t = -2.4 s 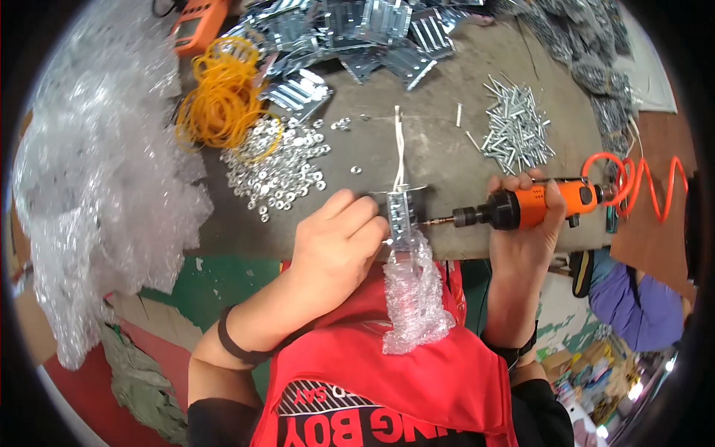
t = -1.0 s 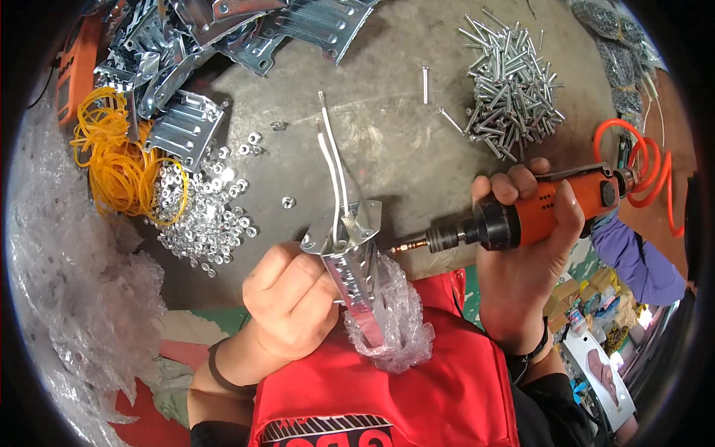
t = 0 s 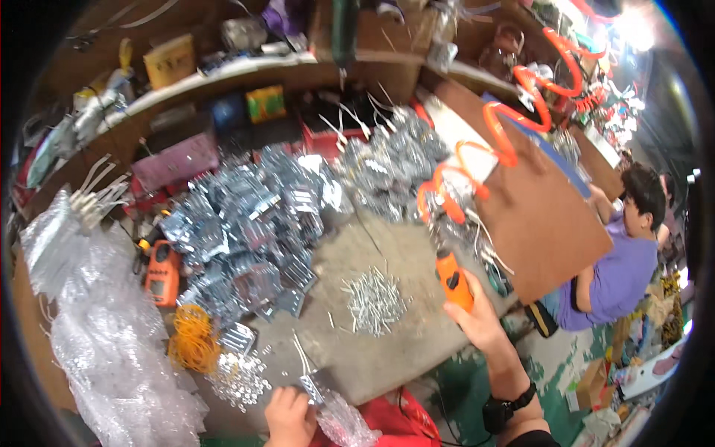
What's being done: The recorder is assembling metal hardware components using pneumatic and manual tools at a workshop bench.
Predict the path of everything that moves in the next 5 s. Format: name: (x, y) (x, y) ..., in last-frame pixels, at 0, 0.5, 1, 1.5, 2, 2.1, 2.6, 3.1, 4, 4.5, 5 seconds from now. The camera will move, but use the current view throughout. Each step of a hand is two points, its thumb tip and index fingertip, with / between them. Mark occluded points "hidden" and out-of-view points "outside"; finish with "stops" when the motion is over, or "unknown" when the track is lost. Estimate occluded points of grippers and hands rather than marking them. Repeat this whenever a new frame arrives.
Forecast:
dark green electric screwdriver: (344, 28) (344, 28) (352, 11) outside (419, 40) (459, 66) (427, 296) (438, 331) (386, 328) (392, 324) (410, 328)
bubble-wrapped metal assembly with white wires: (333, 411) (319, 393) (319, 377) (320, 373) (320, 380) (321, 381) (300, 383) (334, 414) (355, 424) (358, 425) (319, 409)
left hand: (308, 411)/(304, 404) (309, 408)/(308, 398) (312, 405)/(310, 393) (312, 398)/(307, 385) (313, 402)/(305, 390) (314, 402)/(307, 389) (298, 398)/(292, 379) (311, 407)/(308, 397) (331, 414)/(330, 397) (369, 435)/(368, 410) (285, 354)/(311, 375)
right hand: (444, 305)/(452, 274) (437, 278)/(436, 250) (334, 31)/(363, 27) (369, 4)/outside (409, 56)/(425, 25) (429, 77)/(438, 44) (482, 314)/(432, 271) (469, 308)/(433, 303) (404, 306)/(371, 304) (415, 299)/(381, 296) (440, 303)/(407, 300)

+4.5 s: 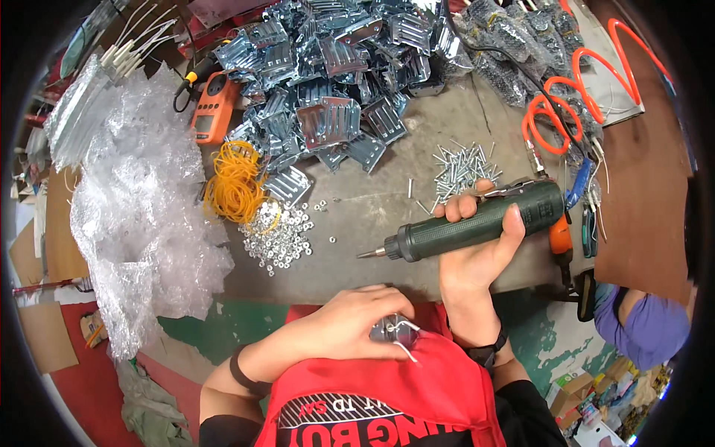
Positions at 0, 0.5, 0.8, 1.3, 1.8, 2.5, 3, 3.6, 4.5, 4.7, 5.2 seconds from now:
dark green electric screwdriver: (478, 223) (488, 255) (479, 257) (480, 251) (482, 250) (480, 254) (478, 237) (476, 249) (469, 249) stops
bubble-wrapped metal assembly with white wires: (391, 330) (356, 298) (353, 304) (357, 300) (364, 302) stops
left hand: (397, 347)/(410, 316) (341, 217)/(364, 250) (345, 232)/(360, 231) (367, 287)/(349, 252) (363, 292)/(349, 274) (363, 294)/(351, 275) (363, 295)/(350, 275) (365, 297)/(349, 277) stops
right hand: (524, 210)/(484, 185) (546, 230)/(511, 205) (537, 229)/(502, 208) (533, 224)/(500, 202) (536, 228)/(504, 205) (540, 237)/(511, 211) (543, 229)/(502, 177) (537, 234)/(503, 211) (536, 241)/(504, 213) (537, 239)/(503, 215) (540, 235)/(502, 211)

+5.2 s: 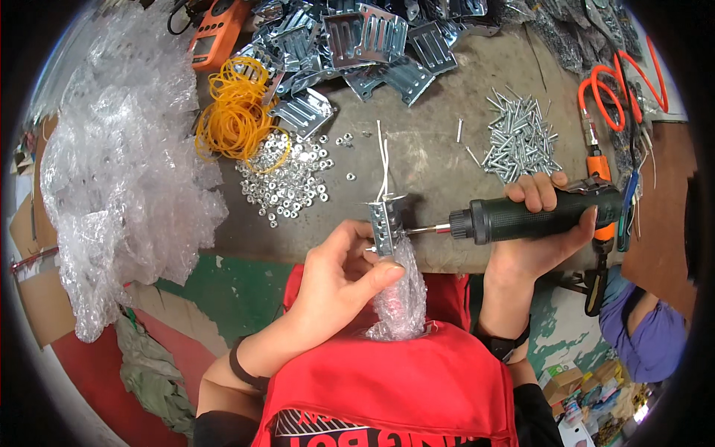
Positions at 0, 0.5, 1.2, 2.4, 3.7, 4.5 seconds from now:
dark green electric screwdriver: (535, 213) (534, 206) (539, 203) (532, 202) (533, 189) (528, 200)
left hand: (397, 268)/(377, 237) (375, 251)/(375, 230) (382, 243)/(377, 231) (248, 226)/(243, 215) (372, 247)/(371, 238) (363, 249)/(362, 240)
right hand: (597, 215)/(563, 178) (591, 194)/(558, 166) (593, 195)/(562, 172) (588, 190)/(558, 162) (608, 192)/(558, 131) (582, 185)/(553, 163)

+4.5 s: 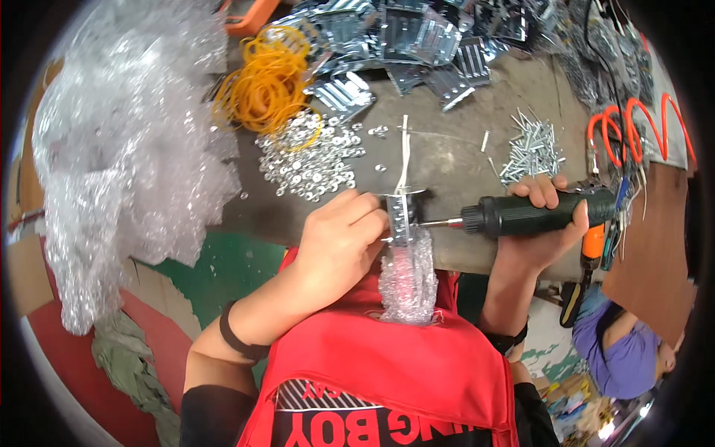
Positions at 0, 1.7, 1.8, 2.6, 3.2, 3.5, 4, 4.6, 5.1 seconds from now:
orange pneumatic driver: (593, 237) (593, 237) (593, 237) (593, 237) (593, 237) (593, 237) (591, 221) (587, 259) (559, 268)
dark green electric screwdriver: (538, 213) (547, 210) (546, 212) (676, 153) hidden hidden hidden hidden hidden
bubble-wrapped metal assembly with white wires: (407, 257) (389, 210) (392, 213) (402, 266) (414, 211) (410, 227) (384, 246) (395, 239) (399, 238)
left hand: (378, 239)/(383, 230) (366, 236)/(369, 227) (368, 234)/(371, 225) (398, 269)/(381, 202) (389, 257)/(387, 205) (391, 250)/(391, 199) (389, 241)/(368, 191) (399, 228)/(388, 193) (409, 226)/(387, 208)
right hand: (585, 208)/(564, 185) (564, 210)/(534, 185) (566, 209)/(537, 182) (675, 130)/(659, 122) unknown

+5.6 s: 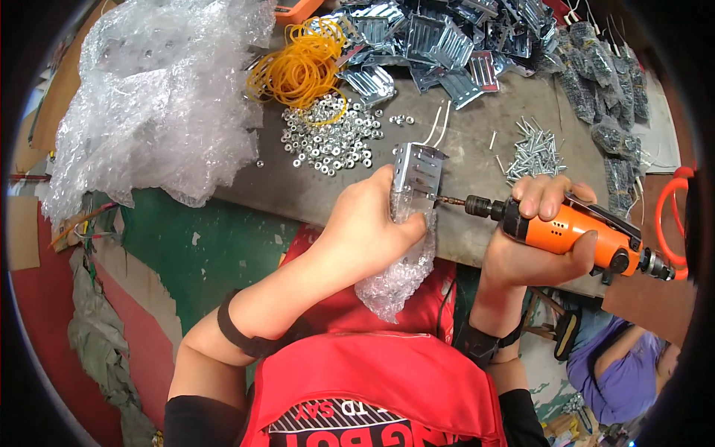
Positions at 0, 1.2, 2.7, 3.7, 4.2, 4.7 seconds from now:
orange pneumatic driver: (559, 229) (555, 226) (595, 229) stops
bubble-wrapped metal assembly with white wires: (407, 226) (405, 228) (379, 211) (377, 221) (383, 217) (383, 196)
teal-handled needle-nose pliers: hidden hidden (604, 271) (520, 255) (487, 235) (483, 231)
left hand: (409, 215)/(404, 188) (415, 214)/(399, 188) (391, 229)/(407, 180) (398, 244)/(388, 210) (409, 238)/(396, 208) (408, 213)/(391, 194)
right hand: (600, 244)/(582, 184) (587, 234)/(564, 183) (597, 289)/(603, 297) (516, 280)/(533, 243) (486, 270)/(497, 230) (471, 265)/(492, 233)

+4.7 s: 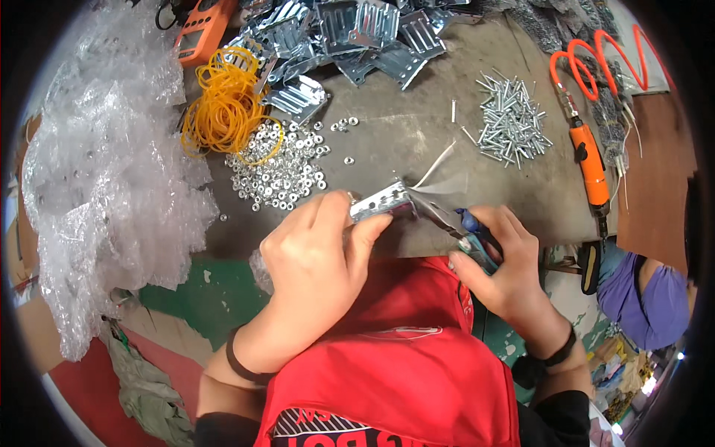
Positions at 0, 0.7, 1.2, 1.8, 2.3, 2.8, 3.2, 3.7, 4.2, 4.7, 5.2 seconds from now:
bubble-wrapped metal assembly with white wires: (344, 221) (355, 244) (356, 244) (350, 234) (356, 229) (361, 222) (410, 293) (440, 225) (371, 183) (268, 283) (171, 340)
teal-handled needle-nose pliers: (460, 231) (469, 228) (448, 237) (465, 232) (605, 207) (608, 209) stops
left hand: (376, 230)/(352, 216) (389, 252)/(366, 229) (396, 253)/(365, 227) (364, 244)/(357, 216) (353, 218)/(346, 203) (357, 211)/(363, 202) (409, 307)/(434, 290) (499, 283)/(536, 233) (477, 316)/(512, 245) (245, 346)/(252, 208) (225, 364)/(214, 301)
right hand: (460, 260)/(474, 221) (491, 247)/(498, 214) (464, 253)/(471, 218) (494, 256)/(508, 220) (611, 201)/(614, 197) (628, 228)/(629, 218) (425, 315)/(437, 272) (436, 270)/(421, 228) (407, 284)/(390, 224) (368, 330)/(332, 269) (280, 311)/(252, 273)

